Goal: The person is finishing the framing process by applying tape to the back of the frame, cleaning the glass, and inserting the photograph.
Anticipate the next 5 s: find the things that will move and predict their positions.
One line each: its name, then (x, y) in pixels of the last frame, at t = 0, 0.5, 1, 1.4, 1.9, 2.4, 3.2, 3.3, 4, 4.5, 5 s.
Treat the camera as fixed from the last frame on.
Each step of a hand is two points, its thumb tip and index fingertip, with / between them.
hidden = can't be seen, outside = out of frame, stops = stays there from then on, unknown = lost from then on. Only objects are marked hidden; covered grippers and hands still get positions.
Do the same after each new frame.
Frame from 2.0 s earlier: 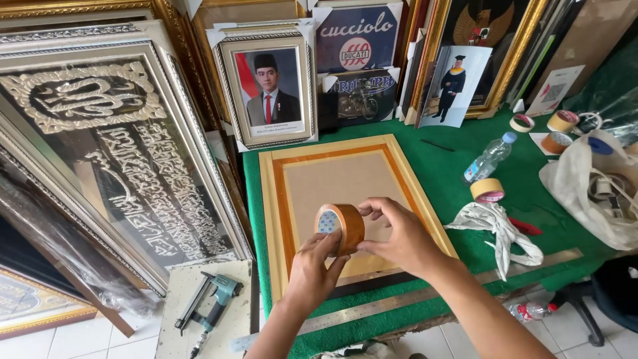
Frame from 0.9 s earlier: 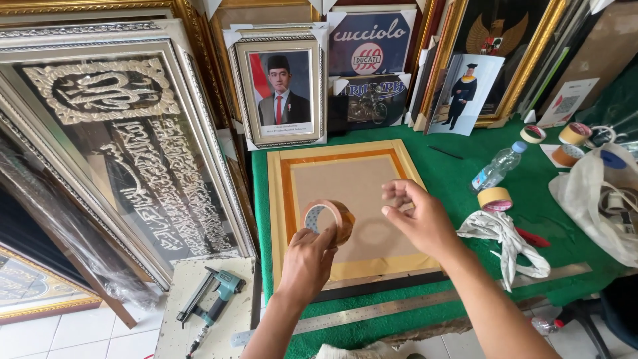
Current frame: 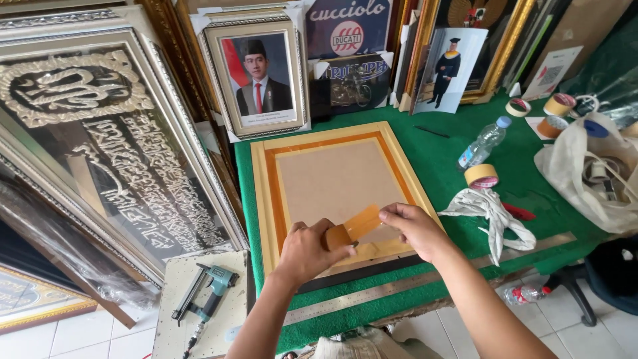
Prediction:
brown packing tape roll: (336, 239) (317, 256) (327, 265) (330, 266) (329, 264) (331, 266) (251, 288) (251, 288) (237, 296) (241, 295) (231, 291)
left hand: (355, 249)/(331, 236) (325, 264)/(315, 239) (337, 269)/(329, 251) (334, 259)/(332, 252) (332, 261)/(330, 252) (333, 262)/(330, 253) (248, 280)/(249, 266) (245, 282)/(246, 267) (256, 289)/(243, 274) (260, 286)/(247, 272) (308, 247)/(295, 231)
right hand: (382, 215)/(379, 218) (440, 233)/(442, 235) (431, 242)/(434, 242) (432, 242)/(435, 241) (434, 243)/(461, 226) (436, 241)/(459, 233) (425, 245)/(455, 238) (424, 245)/(455, 239) (422, 245)/(457, 239) (426, 243)/(456, 238) (483, 227)/(510, 209)

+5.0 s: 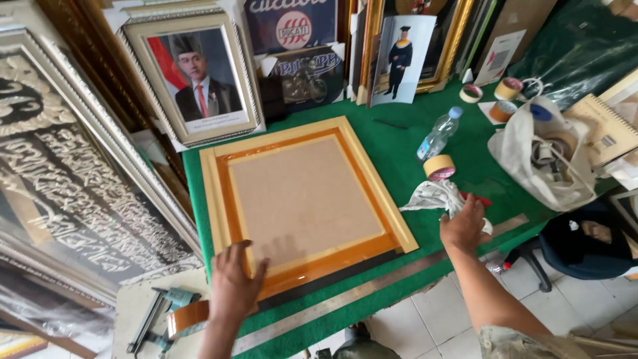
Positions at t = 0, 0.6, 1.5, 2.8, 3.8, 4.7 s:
white cloth rag: (444, 199) (437, 224) (418, 262) (340, 290) (366, 290) (392, 284)
left hand: (266, 261)/(251, 245) (324, 289)/(319, 270) (275, 341)/(254, 296) outside/(249, 330) (302, 307)/(281, 273) (343, 292)/(333, 256)
right hand: (445, 217)/(470, 196) (447, 192)/(446, 187) (362, 248)/(361, 241) (268, 284)/(263, 280) (292, 268)/(290, 259) (388, 237)/(386, 232)

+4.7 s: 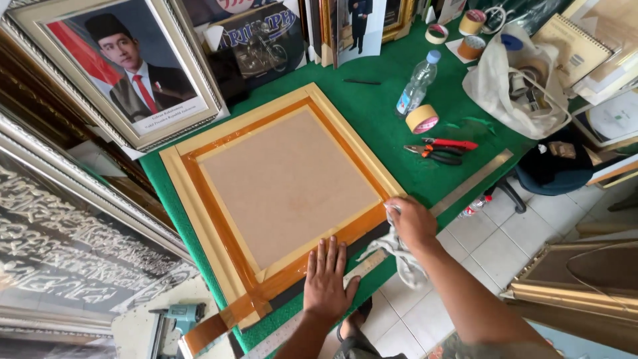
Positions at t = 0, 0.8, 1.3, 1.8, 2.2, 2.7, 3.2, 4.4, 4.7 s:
brown packing tape roll: (204, 338) (204, 338) (204, 338) (204, 338) (204, 338) (204, 338) (216, 330) (220, 302) (222, 303)
white cloth rag: (401, 251) (395, 263) (342, 292) (345, 296) (346, 245) (337, 238) (347, 248) stops
red utility knife: (452, 144) (452, 144) (452, 144) (452, 144) (452, 144) (444, 145) (381, 163) (286, 317) (286, 319)
left hand: (360, 275)/(343, 243) (326, 296)/(317, 269) (295, 355)/(259, 324) (293, 357)/(264, 328) (327, 304)/(307, 282) (394, 242)/(377, 221) (249, 295)/(212, 302) (245, 293)/(192, 305) (248, 292)/(194, 305)
right hand: (391, 208)/(387, 204) (382, 217)/(378, 213) (244, 310)/(238, 302) (264, 304)/(257, 296) (350, 184)/(344, 197) (449, 153)/(444, 137) (378, 148)/(381, 165) (265, 308)/(272, 296) (265, 310)/(272, 300)

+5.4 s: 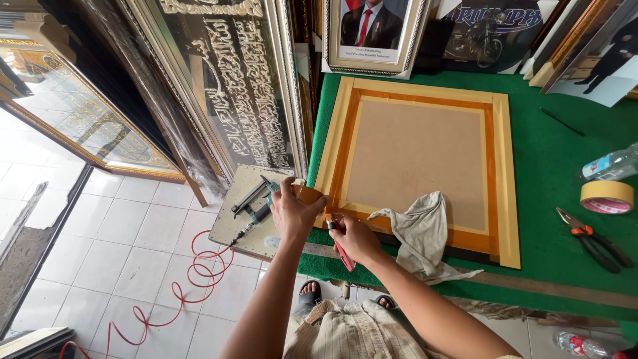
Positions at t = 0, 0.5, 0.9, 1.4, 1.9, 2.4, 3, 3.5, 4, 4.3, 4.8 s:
brown packing tape roll: (307, 197) (286, 205) (283, 200) (296, 202) (375, 183) (422, 156) stops
wide yellow tape roll: (607, 196) (607, 196) (607, 196) (607, 196) (607, 196) (610, 193) (435, 207) (369, 201) (367, 197) (367, 196) (375, 178)
white cloth rag: (422, 236) (424, 224) (401, 216) (423, 128) stops
red utility knife: (341, 248) (393, 229) (423, 184) (424, 164) (430, 158) (430, 158) (430, 158) hidden hidden hidden hidden
left hand: (328, 199)/(292, 180) (307, 204)/(277, 192) (289, 191)/(277, 209) (300, 209)/(294, 218) (387, 198)/(380, 188) (439, 172)/(437, 149) (440, 228)/(427, 186) (379, 211)/(362, 198) (364, 216)/(366, 194) (363, 208)/(367, 192) (382, 193)/(373, 173)
right hand: (331, 232)/(335, 232) (380, 241)/(394, 215) (407, 177)/(421, 177) (416, 156)/(434, 153) (470, 194)/(478, 189) (616, 189)/(612, 182) (449, 203)/(443, 203) (387, 189)/(373, 187) (386, 185)/(374, 176) (372, 205)/(370, 181) (369, 207)/(389, 158)

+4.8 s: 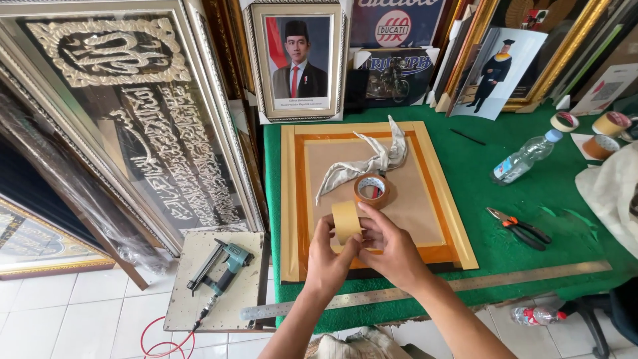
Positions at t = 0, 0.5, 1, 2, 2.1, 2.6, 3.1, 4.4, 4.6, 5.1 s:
wide yellow tape roll: (346, 222) (341, 222) (345, 224) (355, 247) (347, 249) (337, 259) (334, 269) (333, 271) (332, 273) (320, 275)
left hand: (359, 237)/(345, 220) (350, 241)/(344, 219) (354, 241)/(350, 220) (363, 262)/(356, 234) (356, 263)/(348, 237) (359, 262)/(343, 250) (360, 272)/(337, 239) (356, 275)/(339, 237) (356, 276)/(338, 236) (352, 272)/(335, 246)
right hand: (351, 254)/(357, 203) (361, 235)/(361, 217) (365, 237)/(368, 220) (425, 240)/(436, 226) (445, 246)/(455, 233) (461, 261)/(475, 251) (461, 263)/(473, 251) (456, 267)/(472, 253) (459, 265)/(480, 255) (457, 268)/(476, 258)

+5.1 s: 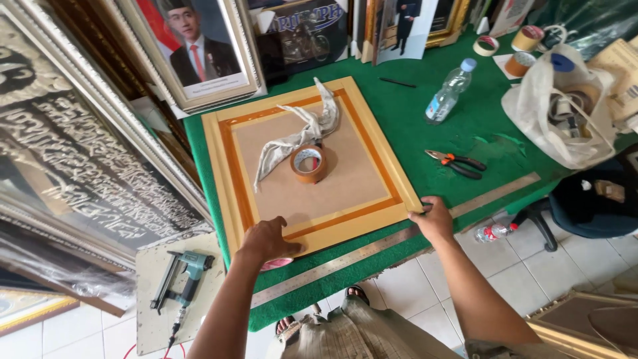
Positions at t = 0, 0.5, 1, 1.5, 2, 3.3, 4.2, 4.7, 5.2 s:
wide yellow tape roll: (275, 259) (219, 282) (215, 276) (218, 276) hidden hidden hidden hidden hidden
red utility knife: hidden hidden hidden hidden hidden hidden (315, 151) (311, 215) (257, 286)
left hand: (302, 250)/(283, 228) (241, 272)/(224, 253) (236, 274)/(224, 255) (239, 274)/(224, 253) (242, 272)/(226, 254) (244, 267)/(229, 252) (245, 266)/(227, 249) stops
right hand: (409, 215)/(425, 201) (411, 215)/(425, 201) (412, 215)/(427, 202) (412, 213)/(428, 200) (363, 234)/(381, 214) (393, 218)/(407, 201) (295, 153)/(302, 169) (296, 218)/(309, 216) (247, 288)/(258, 285)

